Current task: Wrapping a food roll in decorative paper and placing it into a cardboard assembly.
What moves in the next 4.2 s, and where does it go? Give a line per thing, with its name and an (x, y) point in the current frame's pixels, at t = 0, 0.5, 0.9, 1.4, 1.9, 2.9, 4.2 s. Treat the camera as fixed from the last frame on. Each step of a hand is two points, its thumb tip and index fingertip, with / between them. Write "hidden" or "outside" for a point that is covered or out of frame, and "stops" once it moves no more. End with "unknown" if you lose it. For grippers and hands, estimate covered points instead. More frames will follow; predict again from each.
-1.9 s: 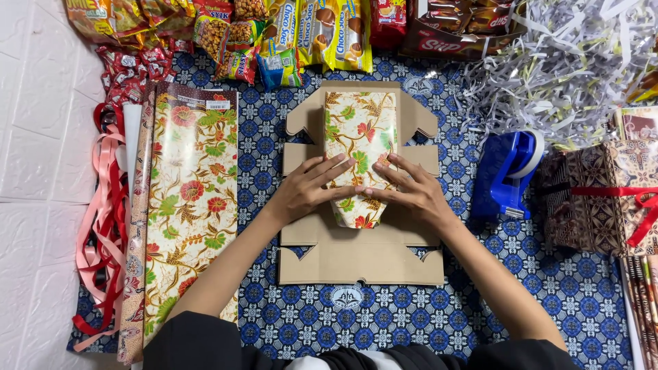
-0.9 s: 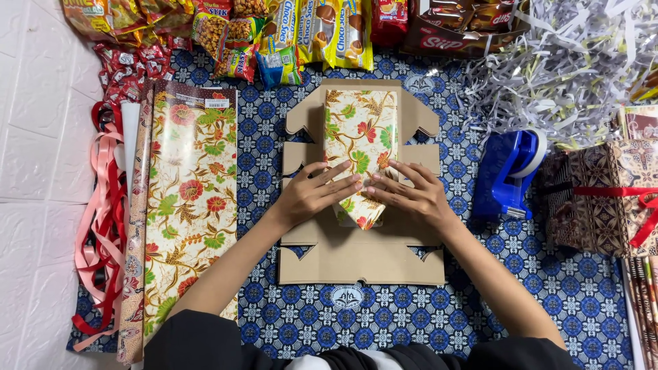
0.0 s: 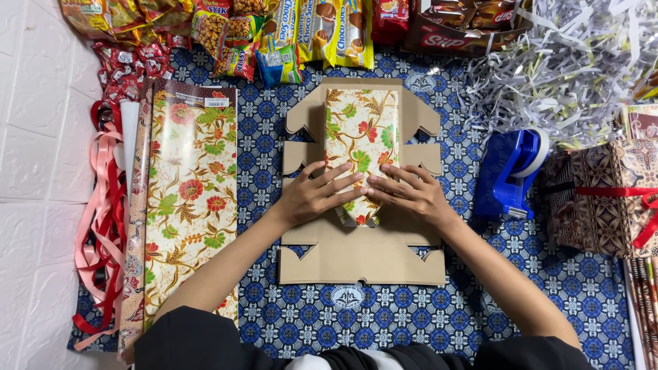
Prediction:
left hand: (350, 198)/(365, 192) (344, 197)/(364, 194) (344, 196)/(364, 193) (342, 196)/(363, 196) (338, 195)/(363, 200) (337, 192)/(355, 187) (342, 191)/(361, 180)
right hand: (380, 196)/(367, 191) (383, 196)/(365, 195) (384, 191)/(366, 192) (383, 194)/(364, 194) (385, 195)/(363, 198) (390, 185)/(366, 188) (371, 231)/(374, 241)

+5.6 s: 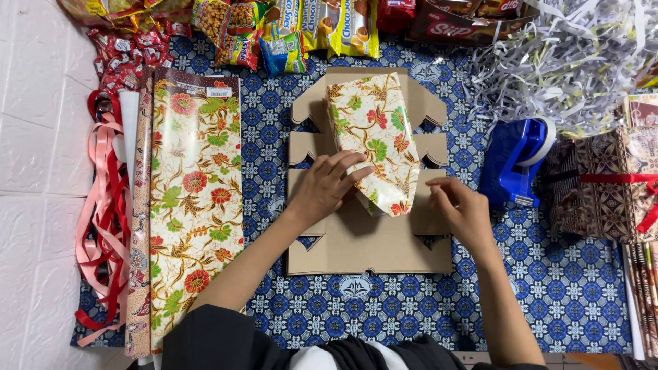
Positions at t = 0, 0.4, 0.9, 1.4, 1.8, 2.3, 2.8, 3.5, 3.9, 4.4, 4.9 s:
box wrapped in floral paper: (372, 135) (375, 134) (372, 133) (370, 132) (371, 131) (372, 130) (373, 125) stops
left hand: (335, 175)/(373, 166) (332, 182)/(375, 168) (325, 175)/(369, 166) (350, 217)/(343, 206) (374, 217)/(362, 212) (377, 205)/(348, 185) (378, 198)/(355, 174) (316, 175)/(324, 160) (324, 164)/(345, 133) (328, 167)/(343, 138) (325, 165)/(342, 139)
right hand: (435, 189)/(427, 182) (424, 169)/(421, 142) (419, 170)/(394, 146) (402, 179)/(386, 149) (406, 176)/(388, 148) (406, 177)/(387, 150) (396, 179)/(387, 146) (388, 173)/(387, 146) stops

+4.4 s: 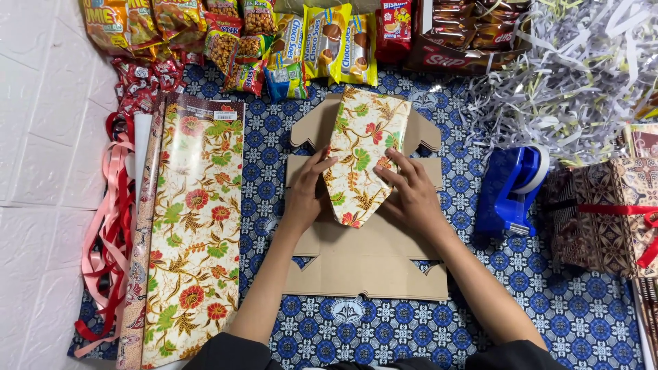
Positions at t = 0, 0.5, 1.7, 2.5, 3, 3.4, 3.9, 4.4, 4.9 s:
left hand: (323, 189)/(336, 162) (320, 187)/(335, 163) (339, 183)/(364, 179) (350, 187)/(371, 187) (352, 186)/(369, 189) (353, 194)/(367, 191) (351, 188)/(368, 189) (342, 182)/(370, 190) (353, 195)/(370, 190)
right hand: (376, 198)/(375, 168) (378, 196)/(375, 168) (400, 188)/(378, 181) (391, 187)/(373, 185) (389, 186)/(373, 188) (390, 193)/(375, 189) stops

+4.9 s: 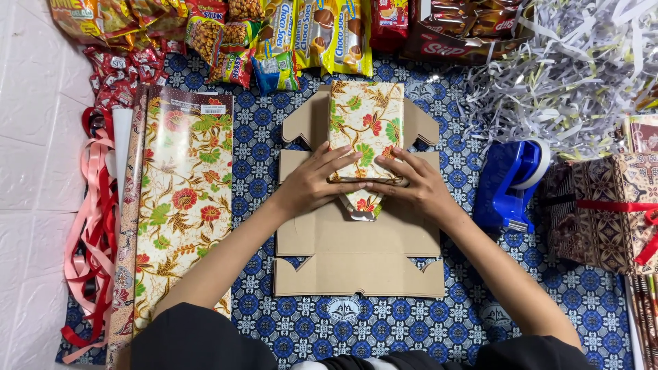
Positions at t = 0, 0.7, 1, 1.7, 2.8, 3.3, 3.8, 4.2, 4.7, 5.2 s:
box wrapped in floral paper: (366, 137) (365, 153) stops
left hand: (348, 194)/(367, 189) (348, 196)/(356, 199) (353, 193)/(354, 198) (346, 202)/(349, 204) (350, 238)/(335, 232) (347, 232)/(342, 232) (350, 235)/(348, 232) (356, 259)/(357, 234) (339, 202)/(364, 196) (337, 207)/(346, 202)
right hand: (385, 189)/(369, 187) (375, 201)/(364, 202) (376, 204)/(364, 205) (377, 206)/(363, 207) (376, 202)/(362, 209) (374, 204)/(362, 208) (375, 203)/(361, 209) (376, 202)/(361, 208) (377, 203)/(364, 206) (378, 203)/(369, 205)

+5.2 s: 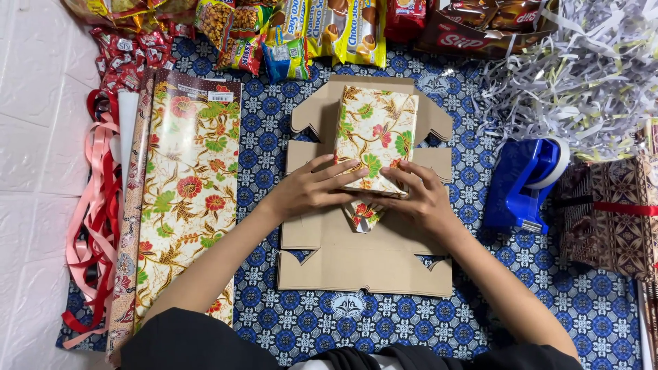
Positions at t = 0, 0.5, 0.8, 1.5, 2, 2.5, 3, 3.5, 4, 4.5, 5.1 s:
left hand: (346, 201)/(355, 196) (348, 201)/(359, 197) (345, 201)/(357, 198) (351, 200)/(358, 194) (335, 175)/(365, 188) (341, 187)/(361, 193) (341, 190)/(356, 194) (343, 189)/(361, 196) (339, 199)/(354, 194) (353, 205)/(354, 196) (352, 202)/(353, 191)
right hand: (388, 199)/(378, 201) (390, 200)/(377, 203) (387, 200)/(381, 200) (388, 200)/(378, 197) (398, 195)/(371, 196) (394, 195)/(377, 197) (392, 196)/(381, 197) (390, 195)/(375, 197) (390, 194)/(374, 194) (376, 212)/(378, 193) (384, 197)/(374, 194)

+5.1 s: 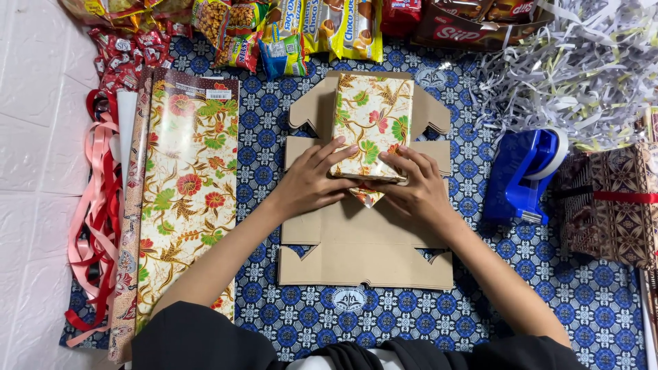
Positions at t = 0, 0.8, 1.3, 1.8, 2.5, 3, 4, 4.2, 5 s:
box wrapped in floral paper: (372, 131) (381, 208) (380, 195) (381, 194) (378, 194) (375, 193) (381, 196) (381, 195) (376, 192)
left hand: (350, 196)/(351, 185) (358, 244)/(352, 203) (357, 224)/(349, 214) (351, 225)/(342, 216) (351, 218)/(350, 208) (348, 203)/(358, 208) (341, 220)/(345, 207) (338, 217)/(344, 209) (355, 205)/(349, 211)
right hand: (383, 191)/(372, 188) (420, 251)/(402, 204) (410, 223)/(409, 206) (401, 225)/(408, 209) (405, 222)/(424, 202) (404, 209)/(400, 206) (408, 230)/(412, 206) (408, 225)/(408, 209) (401, 212)/(424, 193)

